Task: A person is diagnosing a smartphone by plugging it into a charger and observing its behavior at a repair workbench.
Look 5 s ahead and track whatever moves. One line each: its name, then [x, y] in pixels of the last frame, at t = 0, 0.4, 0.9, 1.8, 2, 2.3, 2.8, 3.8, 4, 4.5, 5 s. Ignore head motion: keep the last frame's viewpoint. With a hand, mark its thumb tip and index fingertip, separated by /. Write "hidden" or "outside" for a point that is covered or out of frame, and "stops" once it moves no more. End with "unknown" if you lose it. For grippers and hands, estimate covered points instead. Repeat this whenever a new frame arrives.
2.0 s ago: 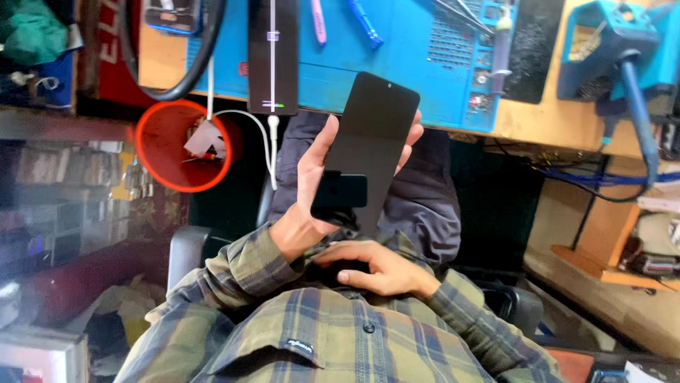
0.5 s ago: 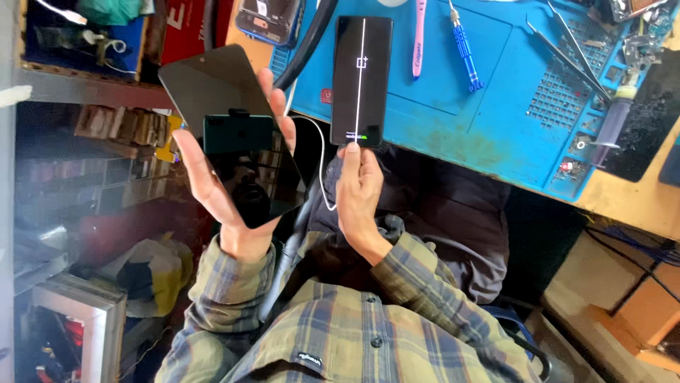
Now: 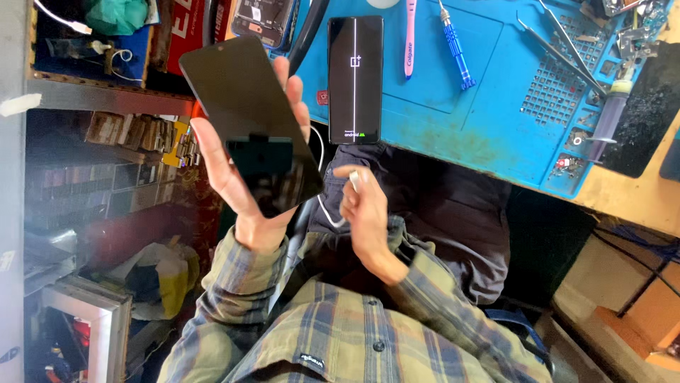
black smartphone with open back: [252, 126] [365, 74] [405, 75] [458, 110] [459, 112] [459, 111] [452, 112] [450, 112] [494, 102] [526, 111] [474, 83]
white charging cable: [324, 211] [409, 225] [473, 222] [523, 203] [524, 196] [521, 182] [518, 174] [519, 170] [568, 143] [495, 118] [499, 152]
left hand: [198, 121]/[262, 61] [318, 54]/[381, 10] [370, 63]/[415, 21] [435, 80]/[479, 74] [442, 79]/[486, 76] [437, 78]/[487, 81] [431, 80]/[489, 90] [430, 82]/[489, 94] [487, 90]/[493, 84] [561, 138]/[528, 62] [453, 64]/[495, 62]
right hand: [361, 172]/[342, 177] [405, 204]/[389, 178] [430, 184]/[416, 168] [489, 163]/[456, 156] [491, 161]/[466, 152] [489, 157]/[464, 149] [482, 160]/[460, 156] [477, 160]/[457, 157] [486, 165]/[452, 159] [508, 195]/[466, 159] [457, 180]/[479, 133]

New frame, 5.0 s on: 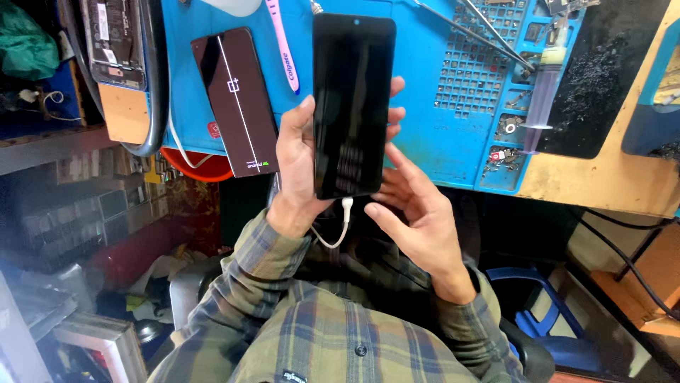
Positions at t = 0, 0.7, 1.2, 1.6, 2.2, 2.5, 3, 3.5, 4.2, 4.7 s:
black smartphone with open back: [351, 106] [349, 106] [349, 108] [345, 111] [325, 143] [368, 160] [378, 186] [358, 147] [219, 148] [226, 141]
white charging cable: [324, 243] [339, 236] [360, 239] [352, 243] [316, 272] [299, 291] [317, 318] [260, 266] [302, 240] [301, 239]
left hand: [312, 97]/[377, 71] [304, 87]/[378, 67] [308, 89]/[372, 65] [297, 89]/[368, 65] [275, 141]/[356, 123] [353, 202]/[317, 105] [308, 184]/[322, 148] [350, 212]/[336, 124] [162, 164]/[253, 108] [165, 154]/[261, 101]
right hand: [367, 211]/[387, 149] [376, 196]/[390, 149] [384, 197]/[396, 148] [380, 198]/[393, 148] [367, 218]/[372, 168] [360, 248]/[349, 185] [446, 246]/[355, 192] [343, 251]/[357, 175] [305, 231]/[306, 209] [308, 219]/[316, 212]

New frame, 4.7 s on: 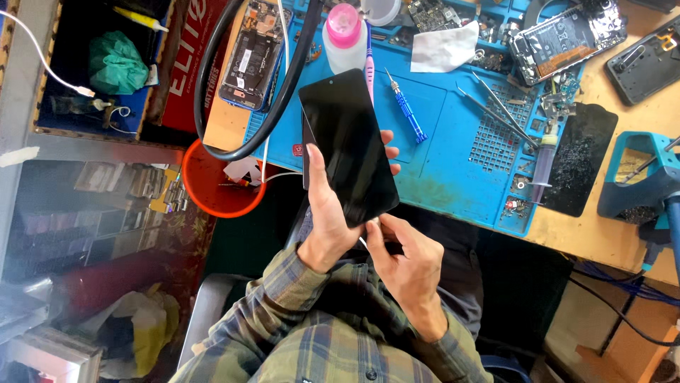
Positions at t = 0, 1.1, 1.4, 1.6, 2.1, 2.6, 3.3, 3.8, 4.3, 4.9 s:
black smartphone with open back: [348, 147] [345, 147] [341, 142] [342, 145] [346, 150] [355, 141] [358, 145] [360, 160] [384, 159] [384, 158]
white charging cable: [362, 242] [365, 239] [370, 248] [377, 225] [374, 248] [375, 255] [370, 248] [358, 252] [375, 266] [381, 259]
left hand: [309, 146]/[377, 128] [304, 136]/[360, 126] [296, 131]/[346, 114] [294, 134]/[345, 116] [303, 132]/[347, 114] [306, 138]/[370, 111] [313, 151]/[394, 144] [318, 149]/[383, 144] [352, 138]/[410, 151] [352, 138]/[411, 151]
right hand: [372, 225]/[379, 221] [385, 226]/[384, 229] [397, 227]/[380, 211] [394, 229]/[400, 210] [406, 226]/[392, 217] [393, 226]/[379, 249] [383, 232]/[368, 249] [385, 238]/[368, 257] [394, 231]/[413, 175] [388, 228]/[410, 173]

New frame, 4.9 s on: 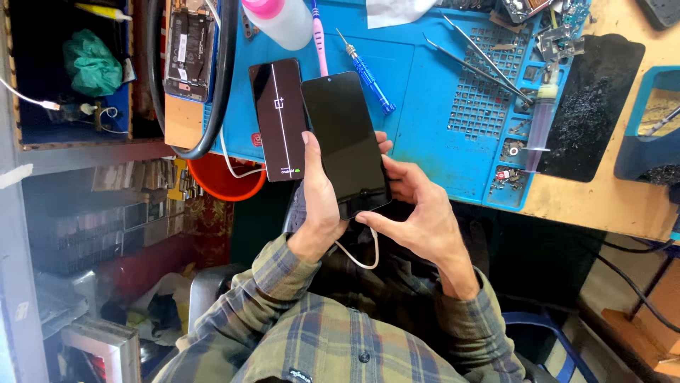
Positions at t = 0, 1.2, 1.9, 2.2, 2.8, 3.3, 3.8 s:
white charging cable: [351, 257] [334, 264] stops
left hand: [302, 128]/[379, 131] [307, 127]/[380, 136] [311, 123]/[373, 123] [312, 120]/[369, 120] [313, 117]/[374, 119] stops
right hand: [359, 221]/[382, 156] [396, 177]/[383, 165] stops

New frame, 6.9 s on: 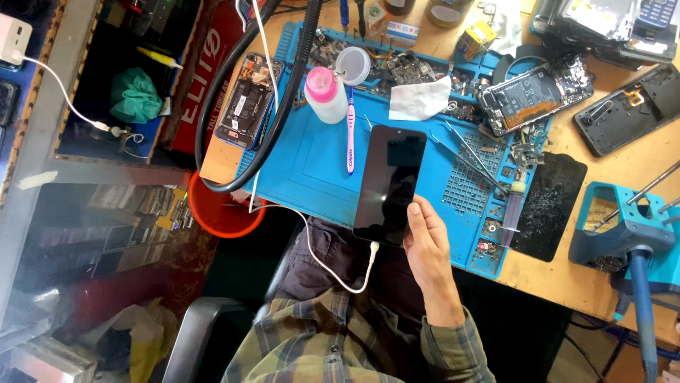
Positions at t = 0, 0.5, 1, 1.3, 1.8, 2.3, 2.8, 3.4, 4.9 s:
black smartphone with open back: [390, 185] [386, 185] [408, 184] [420, 199] [441, 211] [442, 212] [448, 215] [443, 215] [365, 177]
white charging cable: [319, 263] [325, 271] [322, 269] [318, 272] [325, 274] [332, 279] [335, 279] [330, 275] [319, 269]
pink toothbrush: [351, 128] [351, 128] [351, 128] [351, 128] [353, 117] [393, 110] [433, 118] [398, 106] [398, 106]
blue precision screwdriver: [386, 149] [386, 149] [386, 149] [386, 149] [386, 149] [386, 149] [386, 149] [395, 152] [403, 98]
right hand: [413, 206]/[396, 189] [410, 207]/[398, 193] [425, 210]/[415, 193] [439, 225]/[428, 205] [458, 238]/[448, 216] [460, 238]/[450, 217] [462, 244]/[454, 222] [459, 240]/[451, 219] [396, 201]/[385, 185]

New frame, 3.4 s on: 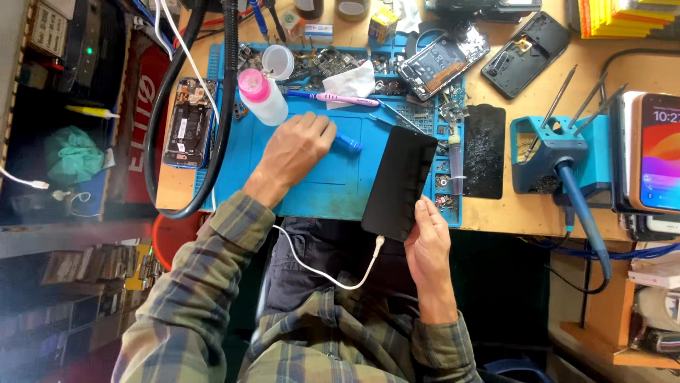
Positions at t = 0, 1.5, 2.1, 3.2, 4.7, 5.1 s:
black smartphone with open back: [399, 184] [319, 166] [316, 170] [322, 166] stops
white charging cable: [310, 269] [298, 265] [285, 272] [278, 267] [280, 272] [274, 271]
blue precision screwdriver: [342, 139] [336, 89] stops
left hand: [320, 126]/[325, 130] [321, 230]/[307, 181] [315, 228]/[311, 190] [318, 226]/[315, 187] [317, 224]/[312, 181] [320, 222]/[313, 179]
right hand: [419, 202]/[408, 186] [354, 182]/[340, 170] [338, 184]/[326, 171] [344, 181]/[332, 165] stops

